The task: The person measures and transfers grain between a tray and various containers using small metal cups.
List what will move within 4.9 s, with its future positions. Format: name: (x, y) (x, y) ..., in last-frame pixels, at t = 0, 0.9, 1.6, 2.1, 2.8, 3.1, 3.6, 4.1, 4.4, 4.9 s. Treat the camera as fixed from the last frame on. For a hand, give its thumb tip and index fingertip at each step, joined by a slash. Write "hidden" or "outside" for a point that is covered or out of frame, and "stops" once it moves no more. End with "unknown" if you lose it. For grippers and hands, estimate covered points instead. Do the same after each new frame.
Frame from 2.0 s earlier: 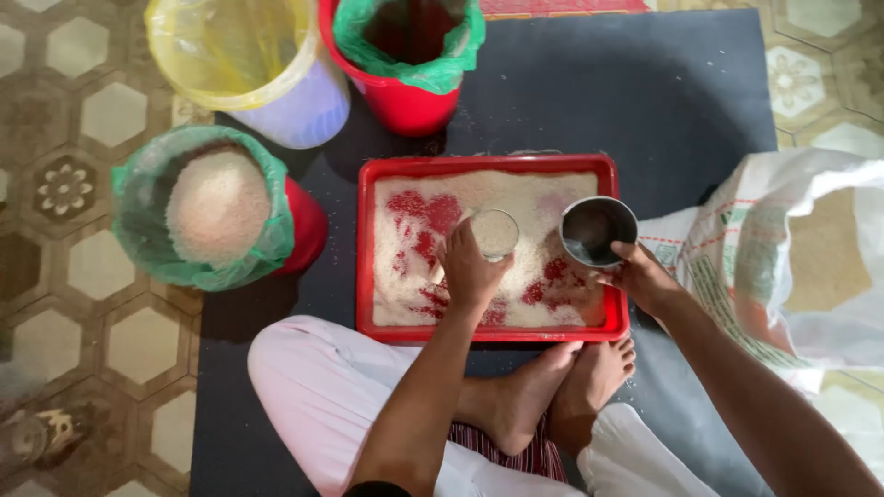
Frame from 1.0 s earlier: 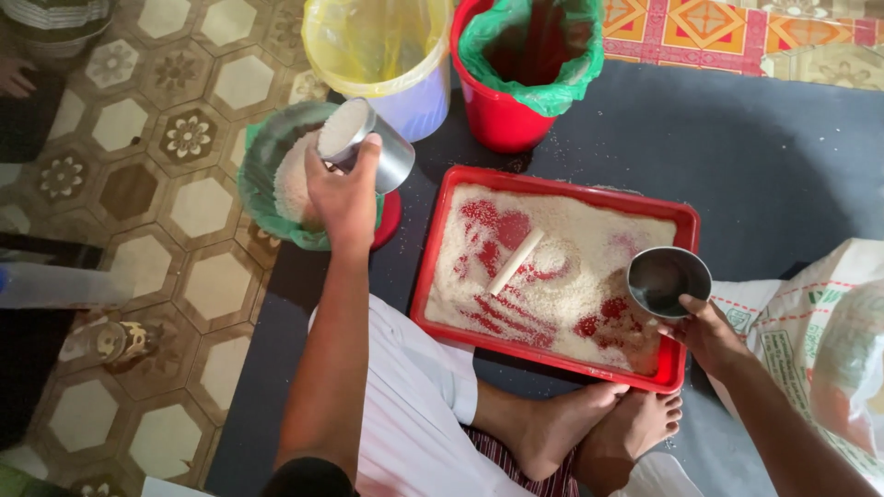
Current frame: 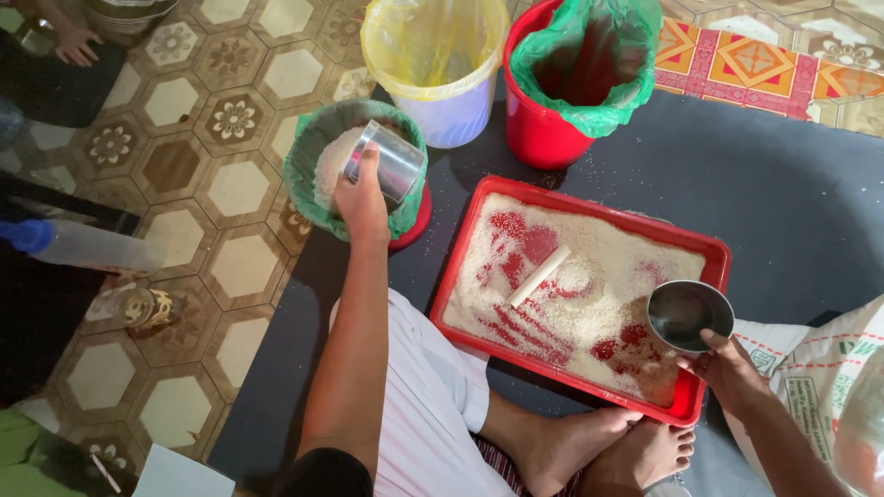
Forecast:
tall narrow steel cup: (385, 162) (381, 165) (377, 164) (373, 162) (371, 166) stops
left hand: (368, 152)/(368, 151) (356, 155)/(359, 147) (348, 154)/(360, 151) (343, 156)/(358, 150) (338, 159)/(353, 155) (330, 164)/(348, 155) (327, 165)/(351, 155) (324, 148)/(352, 165) stops

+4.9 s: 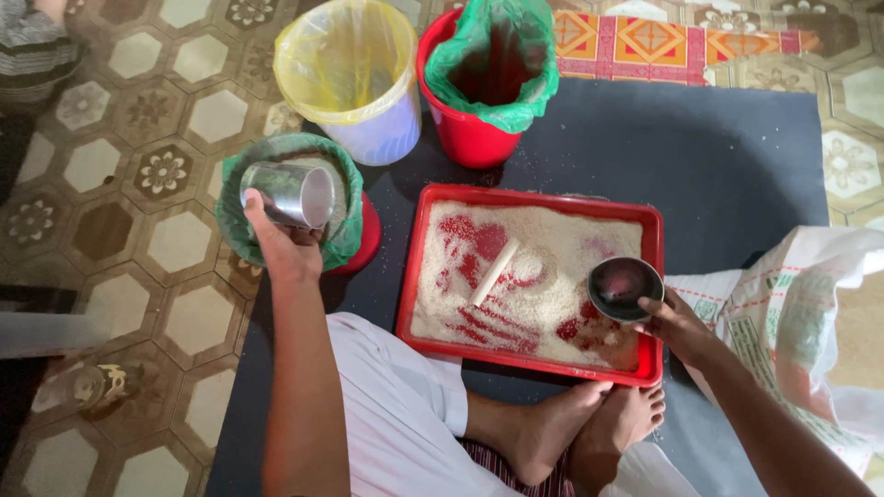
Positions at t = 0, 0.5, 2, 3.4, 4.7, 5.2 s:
tall narrow steel cup: (287, 193) (291, 201) (303, 197) (358, 203) (638, 316) (664, 320)
wide steel cup: (626, 290) (628, 291) (631, 295) (490, 321) (473, 306) (473, 306)
left hand: (240, 183)/(269, 195) (248, 193)/(269, 198) (254, 183)/(294, 196) (318, 187)/(341, 199) (551, 246)/(524, 230) (582, 316)/(586, 293)
right hand: (639, 297)/(641, 284) (640, 298)/(642, 284) (646, 303)/(647, 292) (505, 322)/(509, 327) (654, 300)/(645, 311) (682, 310)/(660, 318)

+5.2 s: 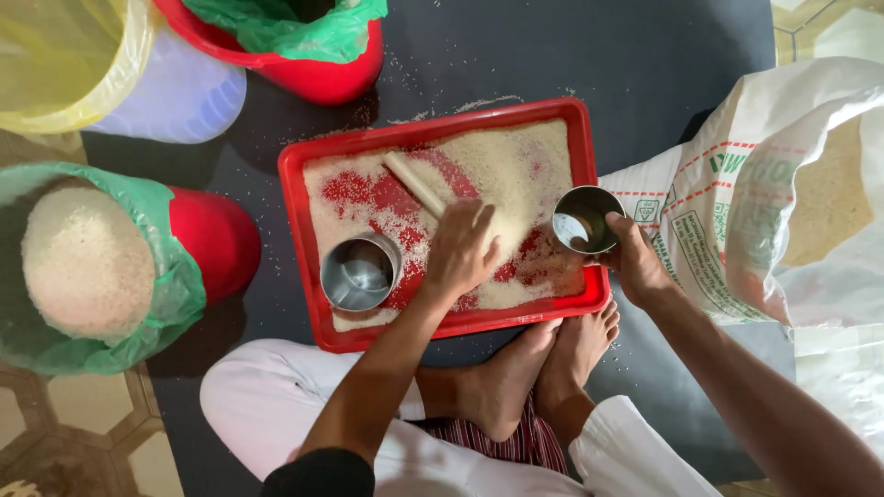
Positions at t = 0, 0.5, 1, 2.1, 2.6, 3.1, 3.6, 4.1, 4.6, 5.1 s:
tall narrow steel cup: (587, 221) (588, 222) (585, 222) (572, 185) (558, 169) (473, 192) (550, 203) (494, 262) (502, 224) (511, 192)
wide steel cup: (360, 272) (360, 272) (360, 272) (360, 272) (360, 272) (360, 272) (360, 272) (360, 272) (347, 263) (414, 231)
left hand: (497, 234)/(496, 206) (450, 175)/(421, 145) (497, 172)/(483, 140) (538, 208)/(526, 201) (512, 267)/(518, 246) (450, 242)/(429, 227) (438, 259)/(430, 242) (465, 275)/(482, 277) (370, 278)/(345, 253) (383, 267)/(365, 228)
right hand: (606, 209)/(583, 216) (607, 212)/(584, 211) (604, 215)/(582, 209) (583, 183)/(608, 162) (543, 190)/(597, 151) (486, 229)/(490, 166) (540, 241)/(571, 173) (475, 291)/(521, 239) (516, 241)/(525, 220) (528, 203)/(535, 173)

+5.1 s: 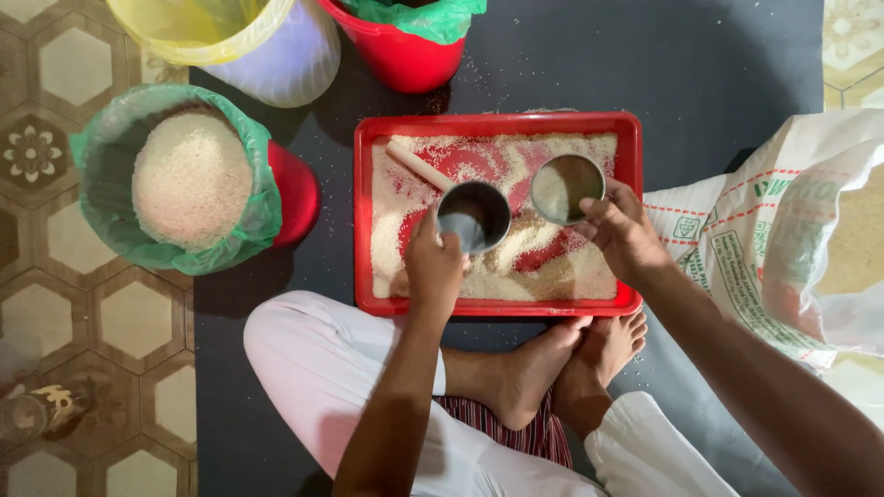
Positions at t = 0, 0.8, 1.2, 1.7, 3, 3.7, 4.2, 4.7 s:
tall narrow steel cup: (568, 191) (587, 159) (600, 154) (568, 142) (594, 239) (482, 270) (547, 239) (564, 149)
wide steel cup: (472, 217) (539, 202) (536, 173) (518, 179) stops
left hand: (447, 237)/(435, 204) (502, 209)/(502, 171) (507, 177)/(507, 142) (480, 186)/(481, 161) (424, 246)/(404, 237) (469, 260)/(480, 266) (466, 243)/(483, 231) (426, 234)/(415, 222)
right hand: (584, 199)/(590, 179) (598, 169)/(611, 144) (611, 164)/(630, 140) (552, 178)/(605, 121) (579, 268)/(604, 206) (464, 293)/(490, 245) (556, 254)/(565, 237) (561, 187)/(596, 130)

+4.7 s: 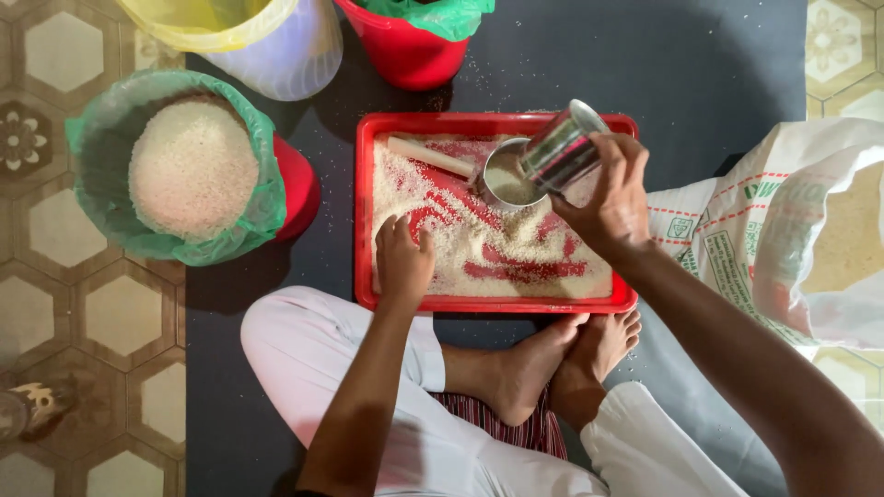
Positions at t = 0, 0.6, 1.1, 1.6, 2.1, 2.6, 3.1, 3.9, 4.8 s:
tall narrow steel cup: (562, 148) (607, 184) (604, 199) (589, 235) (550, 270) (474, 252) (559, 197) (614, 131) (596, 196)
left hand: (422, 231)/(409, 219) (468, 220)/(445, 185) (543, 248)/(542, 222) (429, 231)/(412, 216) (464, 268)/(464, 264) (480, 256)/(483, 252) (410, 220)/(395, 200) (502, 232)/(485, 207) (526, 246)/(525, 220)
right hand: (557, 186)/(595, 129) (585, 217)/(642, 174) (584, 231)/(639, 185) (579, 271)/(595, 207) (528, 295)/(554, 258) (469, 277)/(479, 230) (558, 227)/(595, 177) (591, 171)/(652, 110) (600, 235)/(621, 171)

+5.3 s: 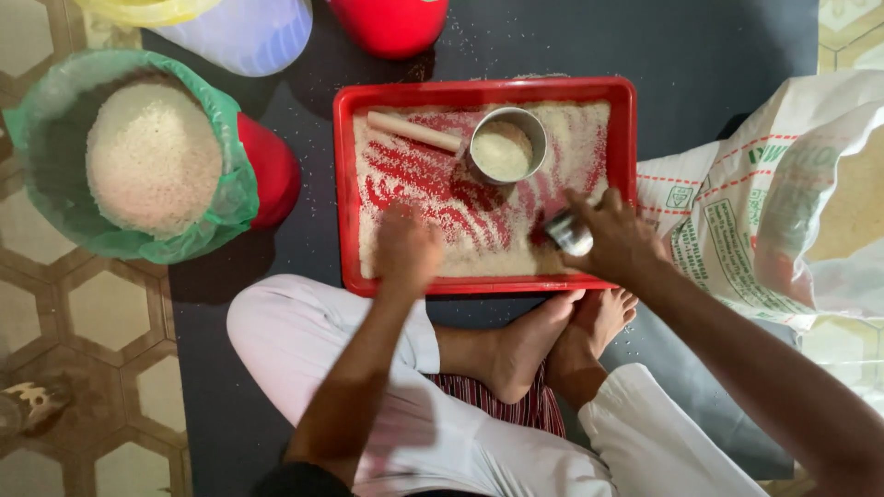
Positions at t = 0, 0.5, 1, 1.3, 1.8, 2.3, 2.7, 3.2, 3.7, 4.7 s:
tall narrow steel cup: (569, 232) (531, 247) (546, 241) (579, 225) (539, 240) (590, 127) (545, 96) (604, 146) (566, 224) (586, 239)
left hand: (431, 223)/(414, 205) (495, 261)/(491, 261) (400, 234)/(396, 229) (444, 247)/(428, 233) (511, 238)/(530, 221) (455, 238)/(467, 219) (466, 234)/(454, 215) (544, 261)/(540, 257) (410, 229)/(382, 217) (530, 244)/(527, 260)
right hand: (555, 254)/(570, 190) (512, 268)/(539, 232) (548, 256)/(559, 215) (568, 247)/(578, 202) (534, 252)/(557, 219) (573, 176)/(633, 100) (549, 140)/(571, 85) (588, 184)/(634, 126) (576, 261)/(571, 195) (599, 275)/(593, 213)

